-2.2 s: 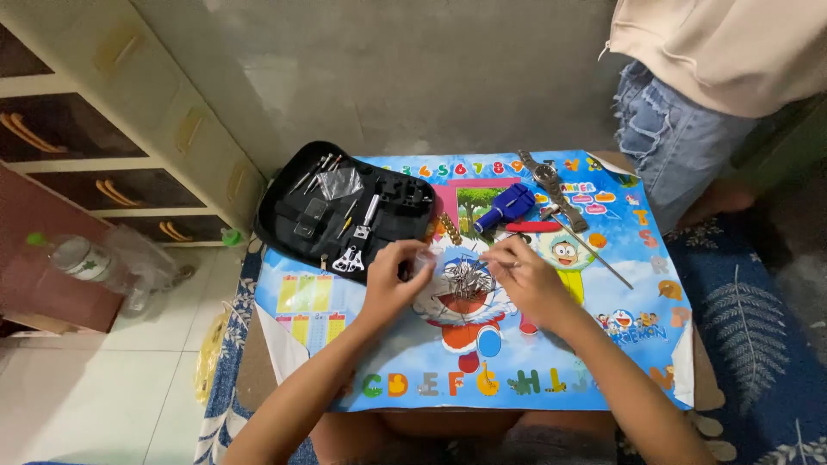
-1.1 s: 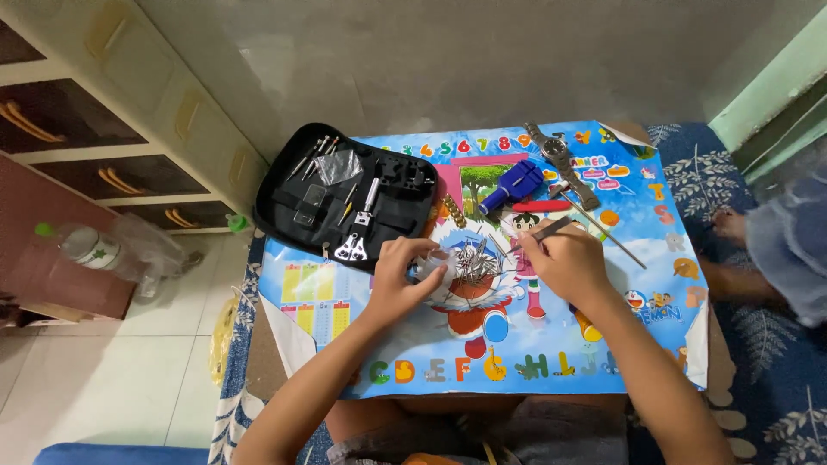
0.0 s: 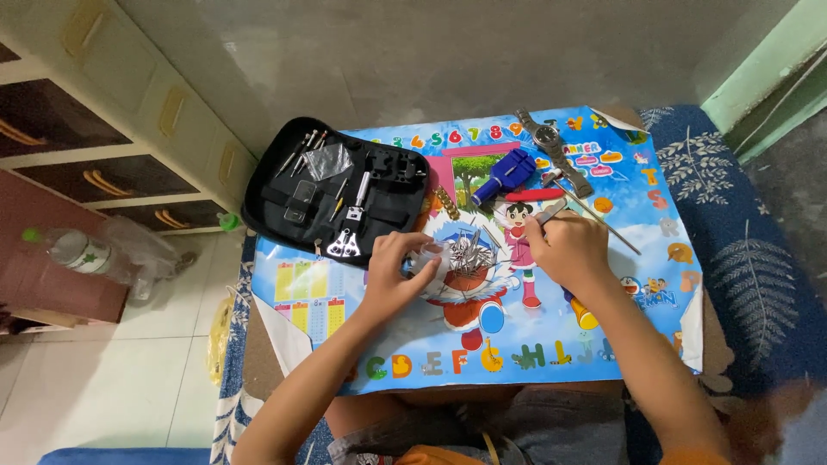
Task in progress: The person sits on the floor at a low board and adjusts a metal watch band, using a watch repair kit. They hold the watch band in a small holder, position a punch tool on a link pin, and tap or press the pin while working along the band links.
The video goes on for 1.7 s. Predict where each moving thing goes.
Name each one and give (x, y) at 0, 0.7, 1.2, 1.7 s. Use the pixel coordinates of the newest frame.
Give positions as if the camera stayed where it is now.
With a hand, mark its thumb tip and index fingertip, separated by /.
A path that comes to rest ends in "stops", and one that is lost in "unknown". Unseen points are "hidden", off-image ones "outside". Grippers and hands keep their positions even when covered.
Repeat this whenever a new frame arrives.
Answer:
right hand: (528, 221)/(544, 245) (532, 218)/(547, 248) (532, 216)/(546, 248) (535, 217)/(513, 225)

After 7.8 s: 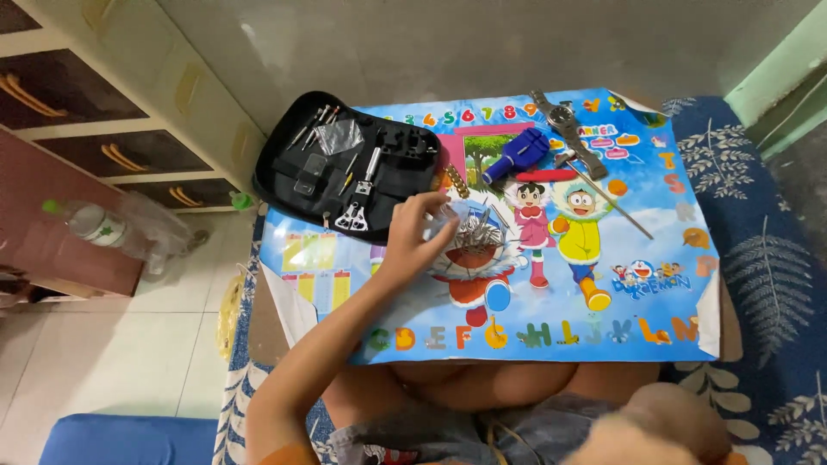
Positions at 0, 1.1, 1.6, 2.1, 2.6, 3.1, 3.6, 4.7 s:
metal tweezers: hidden hidden hidden hidden (544, 187) (541, 203) (537, 208) (530, 212)

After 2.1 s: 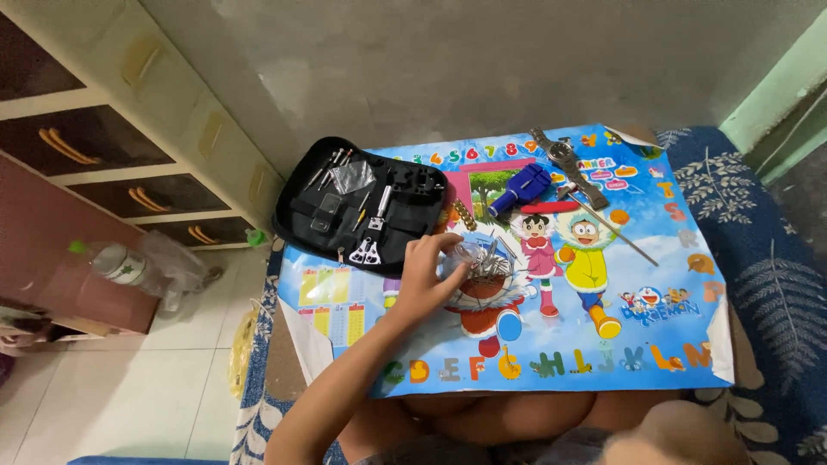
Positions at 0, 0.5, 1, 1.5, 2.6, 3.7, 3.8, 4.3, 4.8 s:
metal tweezers: hidden (546, 218) (543, 233) (540, 238) (533, 242) (534, 245) (534, 247) (581, 267) (555, 278)
small clear plastic container: (454, 262) (452, 259) (449, 259) (449, 258) (451, 262) (453, 264) (455, 264) (468, 281) (471, 285)
left hand: (468, 263)/(463, 238) (465, 259)/(461, 235) (462, 260)/(455, 233) (463, 258)/(458, 235) (465, 259)/(460, 239) (467, 262)/(464, 242) (469, 264)/(465, 244) (485, 297)/(478, 272) (488, 298)/(477, 273)
right hand: outside (529, 220)/(513, 223) (523, 233)/(524, 244) (518, 235)/(532, 252) (513, 240)/(540, 265) (515, 245)/(541, 273) (515, 245)/(539, 272) (542, 257)/(538, 287) (511, 272)/(511, 294)

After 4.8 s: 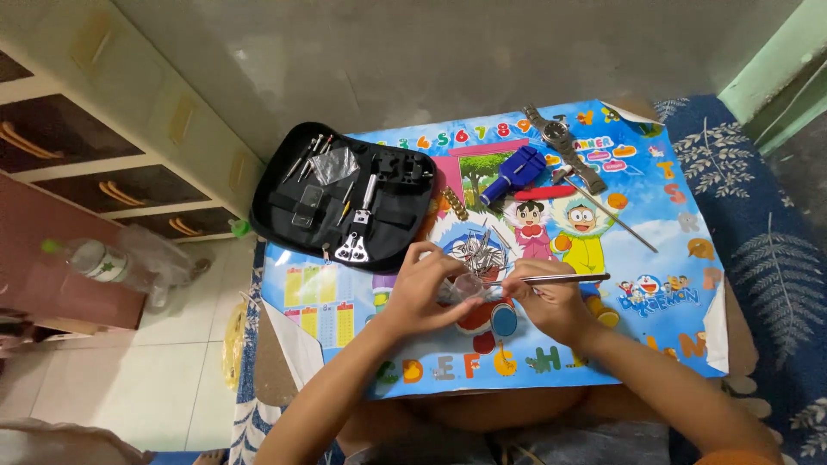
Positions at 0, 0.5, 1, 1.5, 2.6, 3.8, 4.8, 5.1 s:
metal tweezers: (550, 279) (541, 281) (537, 283) (539, 280) (535, 249) (511, 292) (554, 233) (534, 255)
small clear plastic container: (461, 287) (461, 290) (458, 289) (462, 291) (448, 256) (436, 256) stops
left hand: (479, 300)/(468, 274) (480, 303)/(470, 273) (477, 300)/(471, 273) (480, 301)/(476, 273) (463, 253)/(451, 235) (456, 251)/(435, 239) (454, 249)/(433, 229) (456, 251)/(440, 232)
right hand: (503, 275)/(503, 296) (496, 273)/(506, 300) (491, 274)/(509, 301) (494, 272)/(519, 301) (496, 252)/(510, 284) (508, 328)/(530, 349) (515, 228)/(538, 251) (504, 245)/(530, 257)

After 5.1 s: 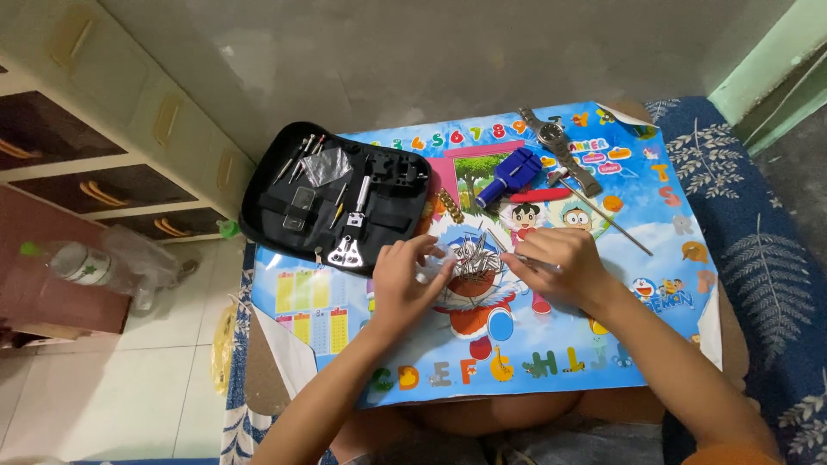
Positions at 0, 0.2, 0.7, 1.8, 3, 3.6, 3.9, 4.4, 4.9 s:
metal tweezers: (532, 262) (533, 250) (536, 248) (545, 239) (609, 200) (617, 179) (623, 178) (558, 208) (565, 201)
small clear plastic container: (435, 265) (444, 268) (445, 269) (446, 274) (449, 278) stops
left hand: (453, 258)/(438, 239) (459, 266)/(447, 247) (458, 270)/(447, 249) (464, 277)/(451, 253) (468, 280)/(454, 257) (468, 281)/(456, 256) stops
right hand: (502, 252)/(528, 264) (505, 241)/(526, 260) (507, 239)/(529, 261) (518, 228)/(538, 252) (567, 182)/(568, 193) (585, 167)/(592, 197) (587, 165)/(598, 204) (532, 212)/(540, 217) (536, 210)/(544, 227)

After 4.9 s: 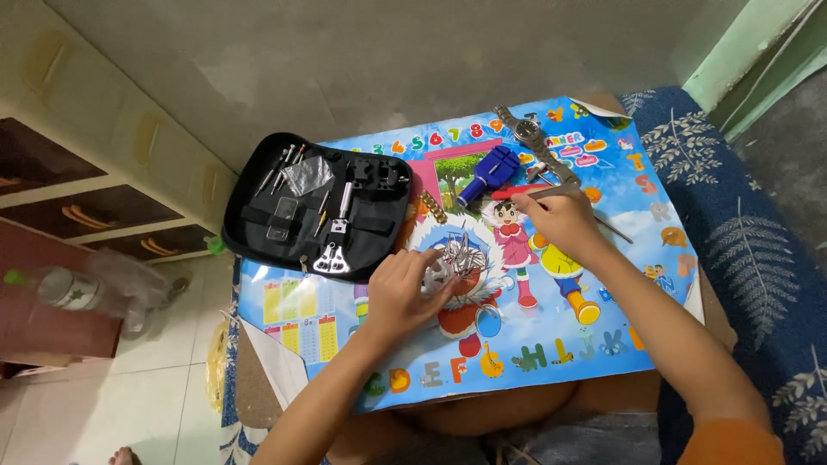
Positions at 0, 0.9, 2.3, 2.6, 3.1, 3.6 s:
metal tweezers: (544, 194) (523, 219) (532, 199) (499, 238) (484, 268) (477, 287)
small clear plastic container: (438, 274) (430, 269) (431, 267) (432, 267) (418, 262) (419, 264)
left hand: (457, 278)/(442, 256) (445, 265)/(432, 244) (449, 265)/(434, 244) (448, 267)/(435, 245) (436, 253)/(421, 235) (436, 253)/(422, 237)
right hand: (516, 204)/(526, 221) (485, 221)/(506, 241) (491, 204)/(490, 229) (456, 239)/(468, 269) (461, 286)/(498, 294) (451, 300)/(494, 307)

